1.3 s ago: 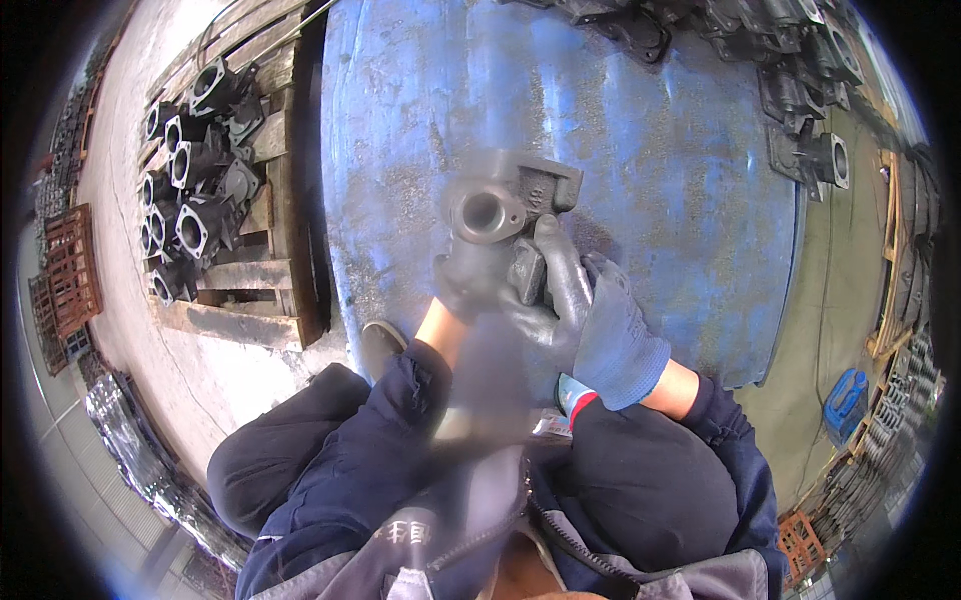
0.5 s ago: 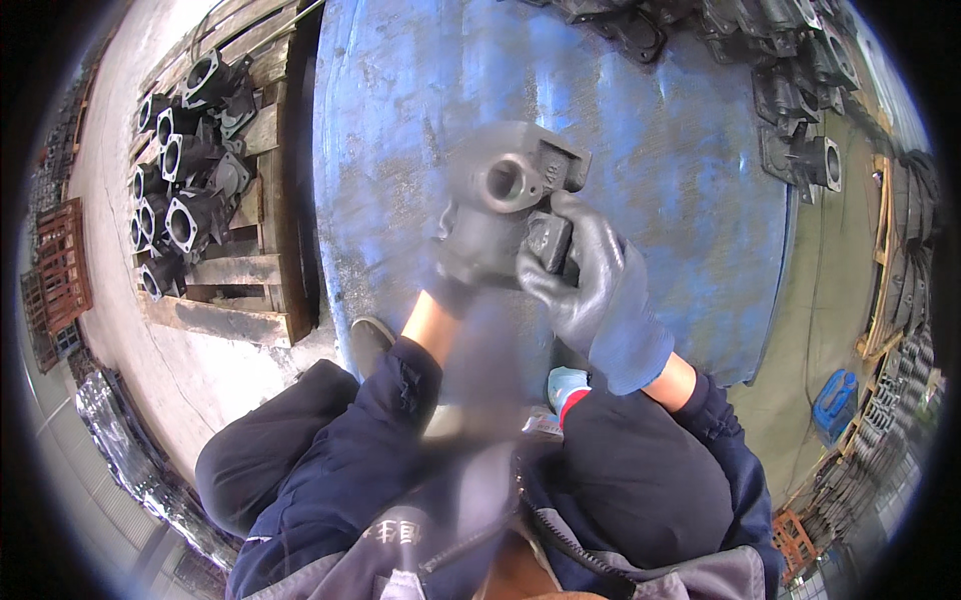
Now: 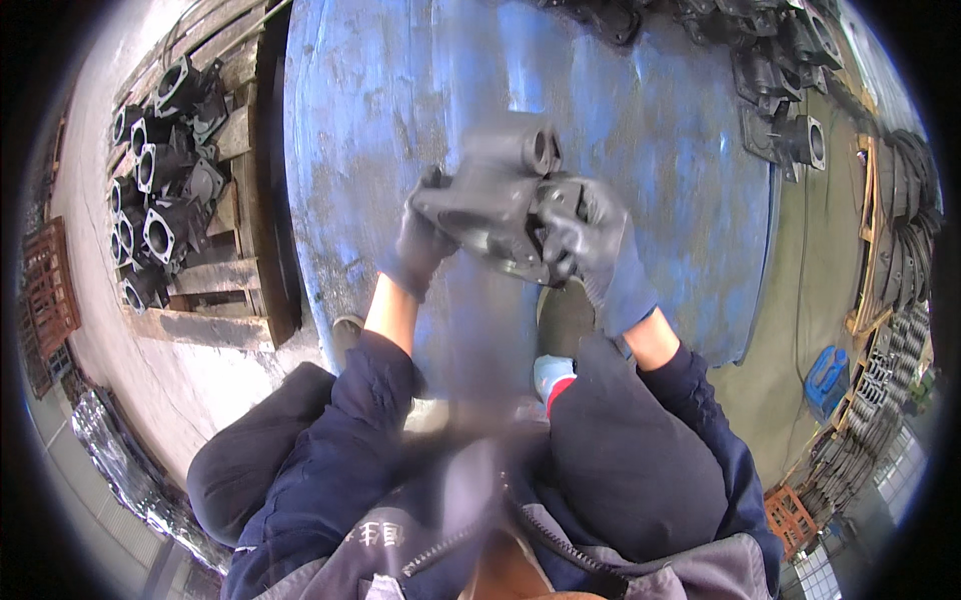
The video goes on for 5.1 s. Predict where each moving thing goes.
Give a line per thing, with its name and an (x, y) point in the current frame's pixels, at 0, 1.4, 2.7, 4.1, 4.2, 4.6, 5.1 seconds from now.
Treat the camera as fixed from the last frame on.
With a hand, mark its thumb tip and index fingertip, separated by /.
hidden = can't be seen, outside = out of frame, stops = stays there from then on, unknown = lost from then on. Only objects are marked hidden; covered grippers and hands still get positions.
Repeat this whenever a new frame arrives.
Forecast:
dark cast metal housing: (499, 202) (514, 216) (459, 190) (239, 310) stops
metal hammer: hidden hidden hidden (329, 414) (329, 414) (373, 389) (343, 412)
left hand: (423, 165)/(459, 174) (459, 217)/(450, 202) (433, 211)/(425, 187) (228, 329)/(225, 313) (228, 337)/(222, 320) (359, 399)/(359, 400) (336, 408)/(333, 412)
right hand: (550, 210)/(552, 194) (586, 183)/(570, 187) (524, 158)/(506, 162) (253, 288)/(244, 262) (254, 282)/(243, 258) (252, 274)/(244, 244) (308, 366)/(303, 360)

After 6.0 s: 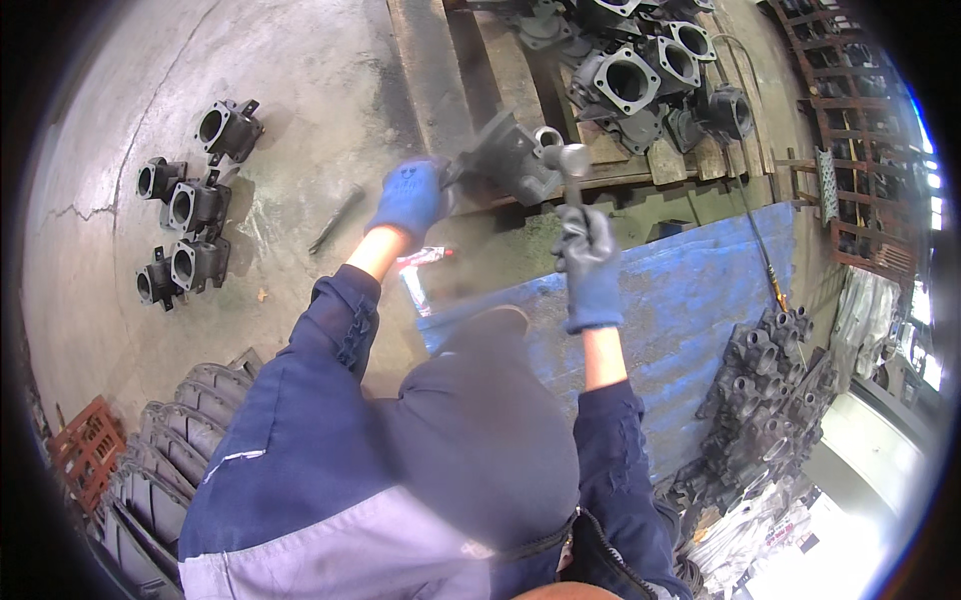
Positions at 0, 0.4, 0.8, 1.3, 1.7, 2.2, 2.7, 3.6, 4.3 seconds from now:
dark cast metal housing: (508, 159) (510, 158) (507, 161) (507, 161) (504, 159) (503, 159) (513, 160) (490, 123) (458, 134)
metal hammer: (572, 183) (578, 165) (566, 169) (561, 157) (552, 166) (555, 167) (583, 218) (600, 255) (613, 262)
left hand: (456, 188)/(443, 171) (457, 191)/(444, 180) (459, 191)/(447, 183) (459, 187)/(443, 180) (458, 190)/(441, 182) (458, 193)/(442, 184) (492, 123)/(482, 125) (519, 163)/(518, 155) (357, 206)/(348, 194)
right hand: (568, 215)/(565, 214) (569, 203)/(571, 195) (557, 200)/(563, 196) (556, 191)/(557, 197) (549, 189)/(558, 196) (557, 197)/(559, 193) (576, 245)/(570, 249) (596, 285)/(579, 288) (605, 295)/(582, 297)

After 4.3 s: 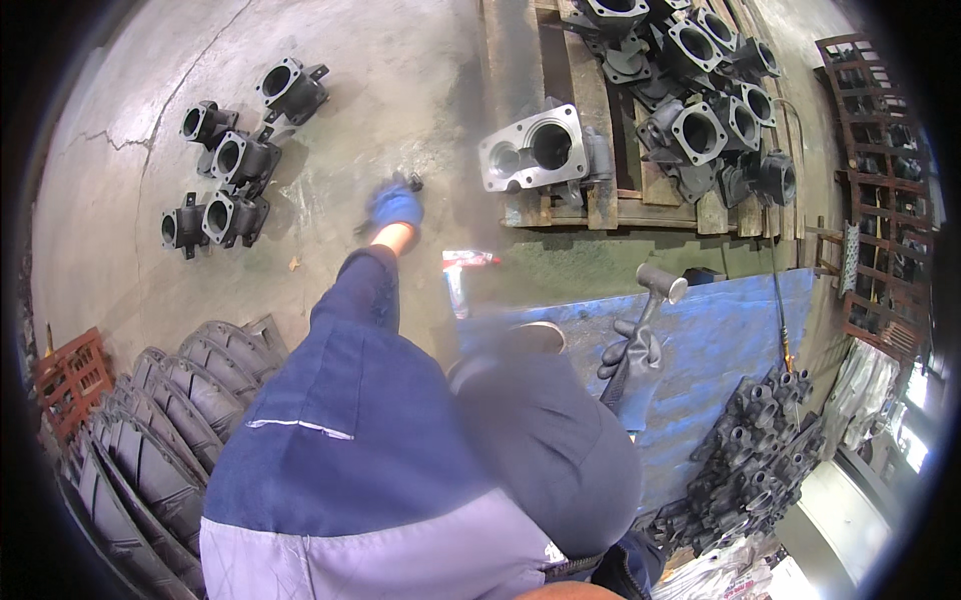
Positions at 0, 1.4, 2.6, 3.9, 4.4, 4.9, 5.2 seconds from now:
metal hammer: (653, 300) (609, 189) (589, 131) (575, 153) (601, 121) (600, 156) (605, 76)
steel chisel bar: (387, 207) (494, 129) (498, 127) (493, 126) (511, 142) (482, 120) (486, 120)
left hand: (410, 196)/(402, 181) (513, 141)/(517, 123) (525, 136)/(522, 122) (520, 142)/(522, 125) (529, 154)/(534, 135) (513, 134)/(512, 123) (517, 133)/(516, 120)
right hand: (646, 330)/(623, 328) (610, 229)/(603, 230) (587, 185)/(583, 189) (566, 221)/(566, 216) (569, 185)/(570, 167) (591, 208)/(577, 215) (589, 172)/(580, 162)

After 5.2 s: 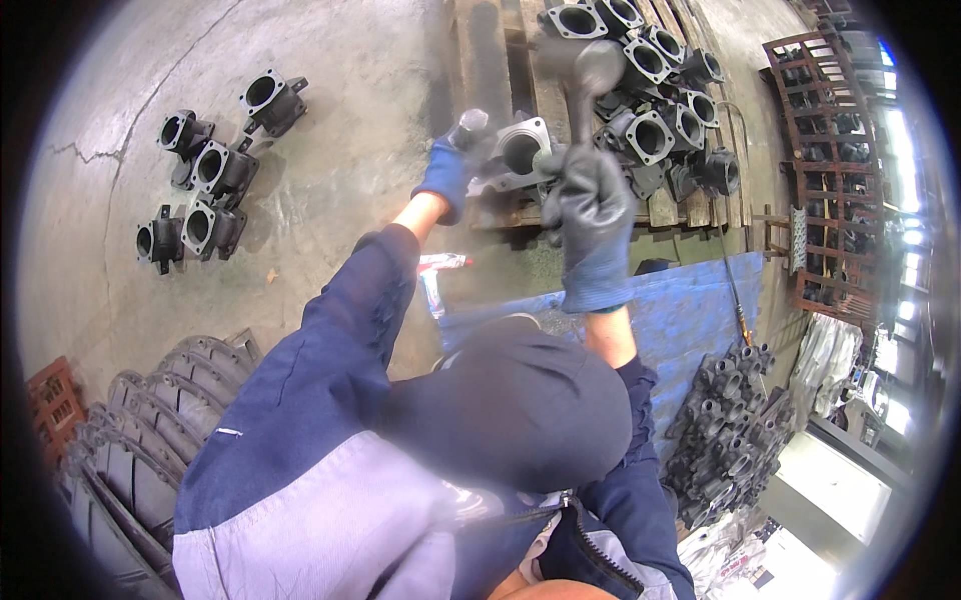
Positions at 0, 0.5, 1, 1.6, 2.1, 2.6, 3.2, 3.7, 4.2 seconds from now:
dark cast metal housing: (514, 157) (514, 157) (514, 157) (514, 157) (514, 157) (514, 157) (514, 157) (524, 168) (623, 198)
metal hammer: (581, 96) (556, 135) (554, 108) (559, 137) (638, 65) (537, 146) hidden hidden hidden
steel chisel bar: (470, 130) (441, 124) (480, 138) (450, 125) (461, 132) (433, 128) (367, 209) hidden hidden
left hand: (490, 143)/(488, 131) (465, 138)/(466, 125) (495, 148)/(495, 136) (472, 138)/(475, 129) (483, 149)/(483, 139) (452, 144)/(452, 134) (388, 212)/(377, 194) (522, 171)/(513, 164) (611, 179)/(610, 171)
right hand: (569, 171)/(560, 164) (549, 179)/(535, 187) (555, 164)/(539, 169) (548, 194)/(537, 201) (585, 170)/(573, 159) (539, 217)/(530, 215) (429, 293)/(432, 290) (560, 228)/(548, 218) (665, 206)/(643, 191)

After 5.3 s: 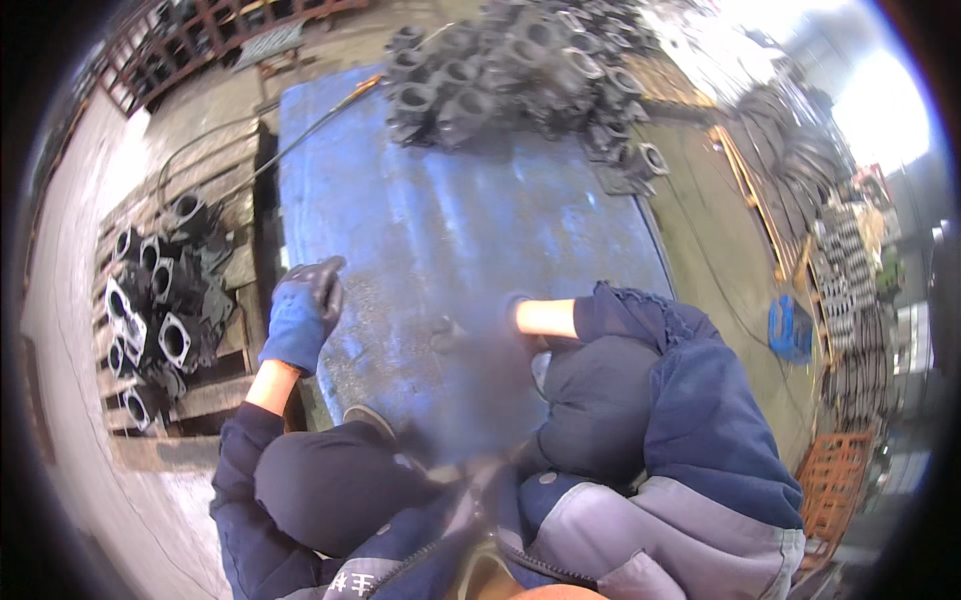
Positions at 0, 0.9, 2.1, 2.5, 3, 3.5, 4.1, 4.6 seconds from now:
dark cast metal housing: hidden (524, 60) (475, 250) (475, 278) (475, 278) (489, 296) (491, 281) (485, 295)
left hand: (330, 286)/(332, 266) (425, 329)/(416, 321) (404, 241)/(402, 247) (418, 293)/(417, 307) (449, 308)/(453, 316) (461, 299)/(457, 310) (457, 278)/(457, 309) (446, 285)/(452, 319)
right hand: (438, 342)/(449, 347) (507, 72)/(518, 74) (485, 251)/(479, 252) (511, 272)/(503, 265) (532, 269)/(537, 269) (519, 278)/(521, 279) (519, 268)/(517, 262) (512, 272)/(516, 276)

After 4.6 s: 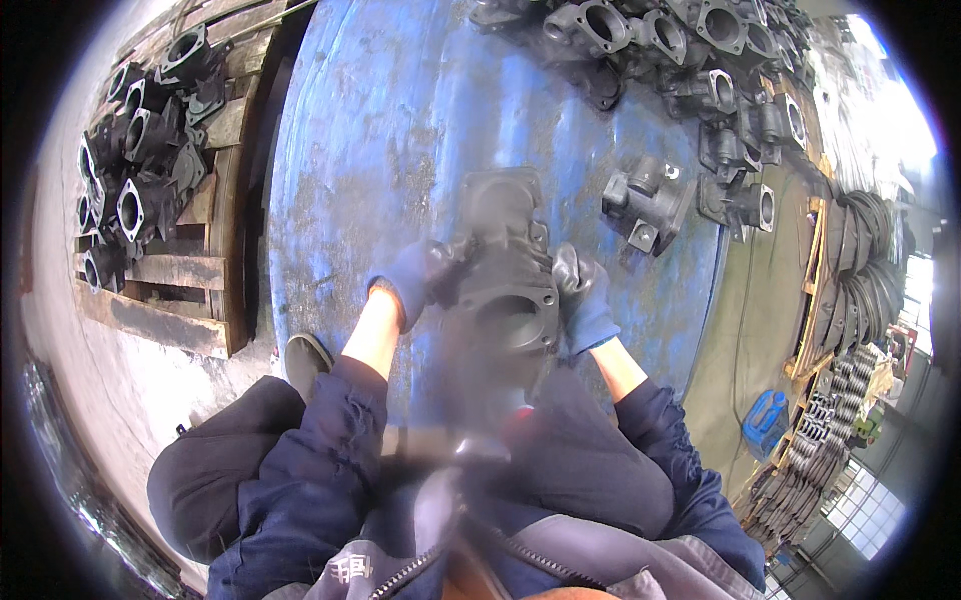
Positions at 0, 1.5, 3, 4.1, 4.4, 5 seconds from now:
dark cast metal housing: (505, 273) (481, 268) (525, 271) (532, 260) (544, 258) (552, 259)
left hand: (462, 235)/(453, 276) (432, 277)/(434, 268) (462, 296)/(468, 277) (474, 284)/(477, 275) (479, 276)/(480, 281) (484, 245)/(487, 284)
right hand: (552, 257)/(553, 260) (512, 266)/(520, 253) (590, 272)/(597, 277) (597, 265)/(602, 262) (603, 268)/(605, 257) (616, 272)/(614, 259)

